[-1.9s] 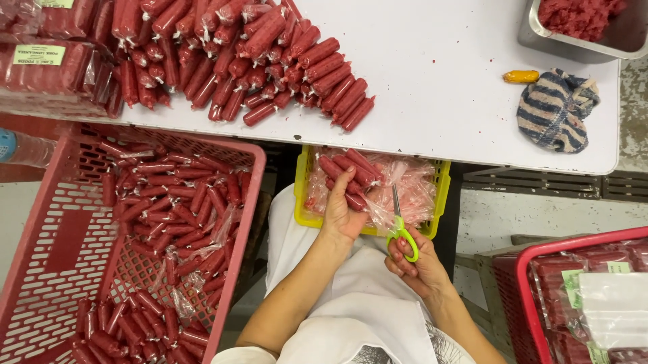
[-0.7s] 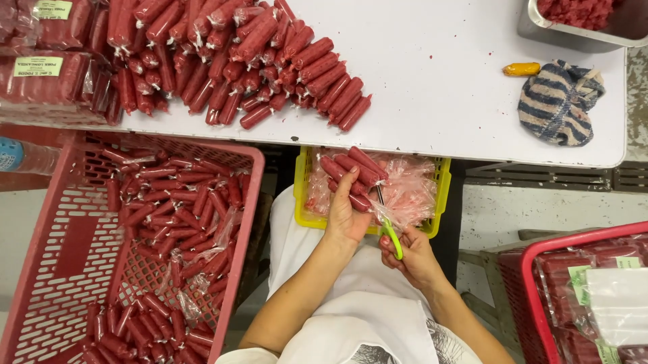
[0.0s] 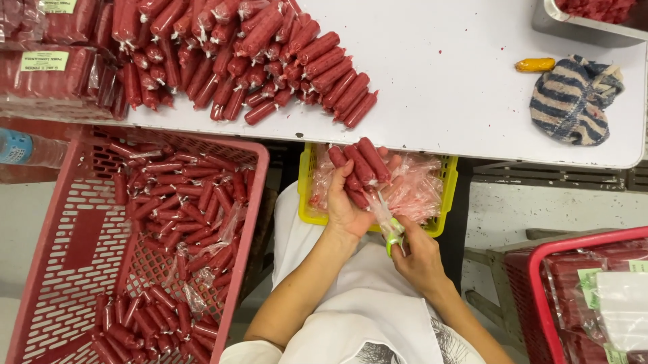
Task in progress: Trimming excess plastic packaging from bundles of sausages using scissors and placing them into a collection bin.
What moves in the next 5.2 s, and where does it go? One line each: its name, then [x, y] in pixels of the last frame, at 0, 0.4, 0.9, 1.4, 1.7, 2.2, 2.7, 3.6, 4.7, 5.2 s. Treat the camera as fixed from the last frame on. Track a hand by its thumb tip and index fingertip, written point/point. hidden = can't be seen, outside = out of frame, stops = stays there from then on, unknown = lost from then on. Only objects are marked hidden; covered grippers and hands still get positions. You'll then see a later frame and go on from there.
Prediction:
green-handled scissors: [391, 229] [393, 227] [393, 230] [393, 226] [393, 226] [402, 221] [404, 225] [389, 219] [381, 226] [380, 226]
bundle of red sausages: [359, 172] [366, 173] [356, 169] [366, 174] [366, 174] [364, 177] [353, 168] [61, 345] [92, 330] [92, 330]
left hand: [355, 152]/[366, 149] [369, 158]/[377, 152] [370, 153]/[362, 146] [374, 164]/[369, 160] [375, 167]/[366, 164] [382, 177]/[366, 170] [368, 176]/[353, 171] [90, 337]/[60, 320] [188, 266]/[184, 263] [167, 244]/[157, 249]
right hand: [396, 240]/[398, 214] [381, 238]/[385, 225] [385, 250]/[391, 224] [383, 243]/[393, 216] [387, 245]/[385, 226] [392, 238]/[395, 218] [398, 244]/[401, 226] [395, 230]/[386, 214] [388, 241]/[380, 221] [387, 242]/[380, 222]

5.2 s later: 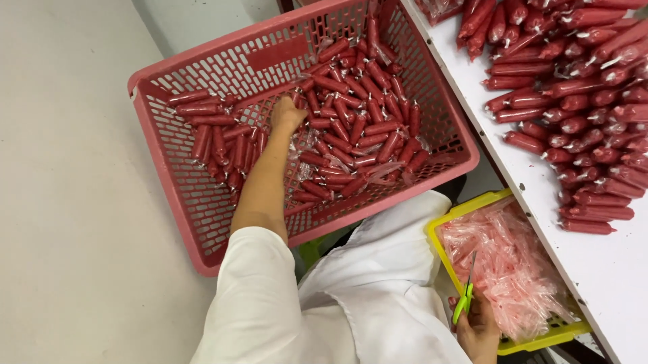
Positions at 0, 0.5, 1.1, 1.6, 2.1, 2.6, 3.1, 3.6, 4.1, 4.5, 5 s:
green-handled scissors: [467, 292] [462, 284] [457, 285] [450, 281] [465, 295] [478, 317] [471, 315] [485, 316] [479, 317] [484, 320] [481, 302]
bundle of red sausages: hidden [317, 168] [352, 173] [354, 178] [455, 216] [517, 280] [512, 279] [516, 287] [516, 295] [520, 276] [533, 245]
left hand: [306, 116]/[297, 111] [313, 178]/[319, 153] [357, 195]/[353, 170] [367, 190]/[358, 170] [465, 249]/[468, 210] [510, 310]/[531, 279] [503, 302]/[522, 274] [504, 304]/[525, 282] [503, 309]/[525, 293] [521, 304]/[529, 277] [558, 242]/[545, 232]
right hand: [460, 307]/[469, 289] [455, 299]/[466, 279] [452, 305]/[462, 281] [444, 300]/[452, 278] [452, 310]/[474, 291] [462, 328]/[485, 313] [459, 323]/[477, 309] [467, 322]/[492, 308] [465, 327]/[485, 310] [468, 330]/[491, 315] [464, 313]/[492, 296]

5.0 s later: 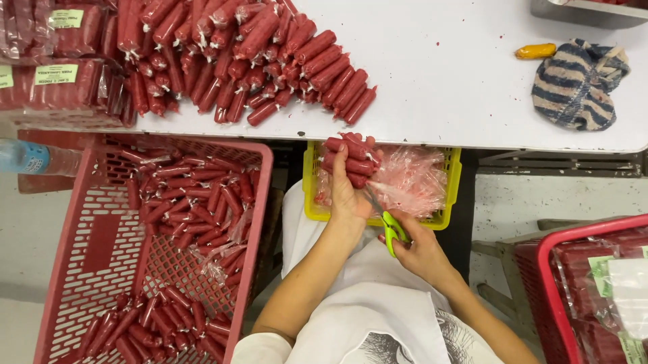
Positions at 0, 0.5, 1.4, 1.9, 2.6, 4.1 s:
green-handled scissors: [388, 221] [388, 223] [389, 218] [394, 211] [370, 212] [372, 210]
bundle of red sausages: [350, 160] [348, 157] [356, 159] [361, 164] [246, 224] hidden
left hand: [350, 146]/[352, 139] [337, 144]/[347, 136] [344, 145]/[355, 138] [353, 151]/[361, 145] [255, 216]/[249, 207] [243, 283]/[249, 266]
right hand: [390, 241]/[387, 210] [390, 242]/[388, 216] [384, 235]/[383, 216] [388, 226]/[385, 210] [372, 228]/[362, 209] [374, 225]/[361, 205]

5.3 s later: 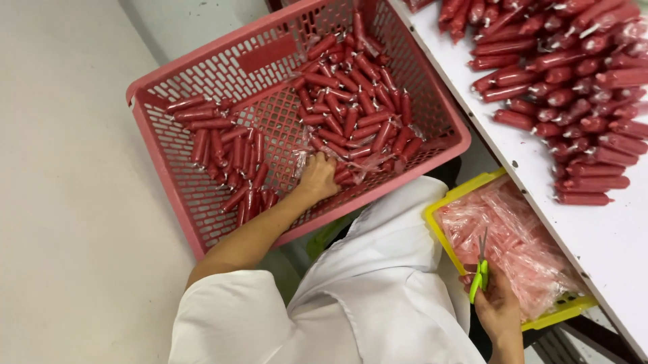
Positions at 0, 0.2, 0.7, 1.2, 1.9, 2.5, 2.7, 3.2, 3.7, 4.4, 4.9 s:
green-handled scissors: [481, 268] [475, 271] [478, 276] [463, 267] [468, 274] [476, 279] [491, 294] [485, 302] [488, 300] [482, 298] [490, 296]
bundle of red sausages: [339, 174] [339, 172] [340, 172] [339, 173] [345, 163] [500, 217] [504, 246] [474, 237] [487, 243] [485, 243] [495, 259]
left hand: [338, 189]/[330, 162] [342, 191]/[335, 176] [349, 187]/[333, 158] [352, 183]/[343, 158] [340, 170]/[355, 150] [483, 237]/[518, 210] [483, 260]/[524, 244] [460, 240]/[487, 231] [468, 248]/[496, 247] [472, 247]/[498, 246] [483, 267]/[509, 264]
right hand: [471, 286]/[485, 260] [470, 286]/[480, 262] [470, 291]/[480, 269] [457, 283]/[466, 257] [463, 291]/[469, 264] [457, 293]/[479, 271] [473, 304]/[495, 285] [470, 314]/[489, 292] [479, 314]/[490, 289] [470, 310]/[484, 288] [475, 309]/[493, 289]

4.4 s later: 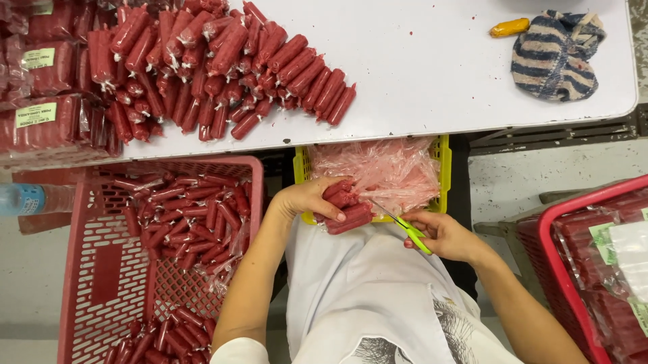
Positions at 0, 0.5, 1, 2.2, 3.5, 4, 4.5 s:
green-handled scissors: [405, 225] [404, 220] [403, 220] [401, 225] [408, 212] [395, 213] [378, 208]
bundle of red sausages: [346, 205] [360, 209] [364, 210] [354, 211] [344, 168] [276, 216] [139, 301]
left hand: [340, 222]/[358, 192] [358, 227]/[374, 198] [371, 229]/[387, 203] [349, 232]/[370, 190] [344, 167]/[342, 157] [284, 221]/[272, 192] [158, 296]/[127, 299]
right hand: [408, 243]/[398, 217] [408, 240]/[400, 212] [407, 237]/[399, 212] [405, 246]/[396, 217] [407, 230]/[407, 204] [396, 230]/[394, 208] [387, 223]/[377, 204]

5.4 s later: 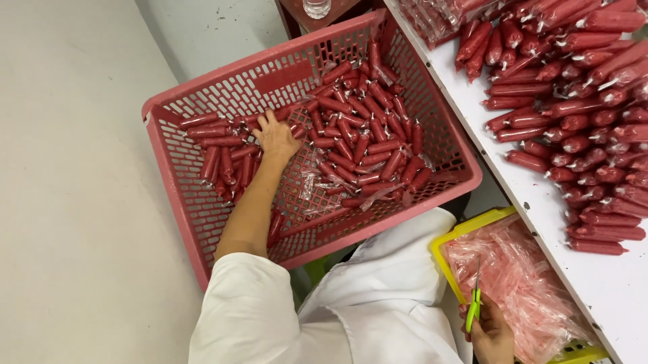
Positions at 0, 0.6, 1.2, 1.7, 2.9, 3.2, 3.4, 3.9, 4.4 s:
bundle of red sausages: [273, 121] [261, 117] [243, 117] [257, 120] stops
bundle of red sausages: hidden hidden hidden hidden [347, 104] [351, 72] [348, 72] [364, 44] [392, 64]
left hand: [304, 143]/[286, 139] [278, 127]/[279, 122] [259, 124]/[249, 114] [326, 116]/[342, 96] [348, 120]/[345, 101] [350, 87]/[337, 64] [355, 86]/[330, 72] [376, 54]/[370, 49] [403, 65]/[394, 48]

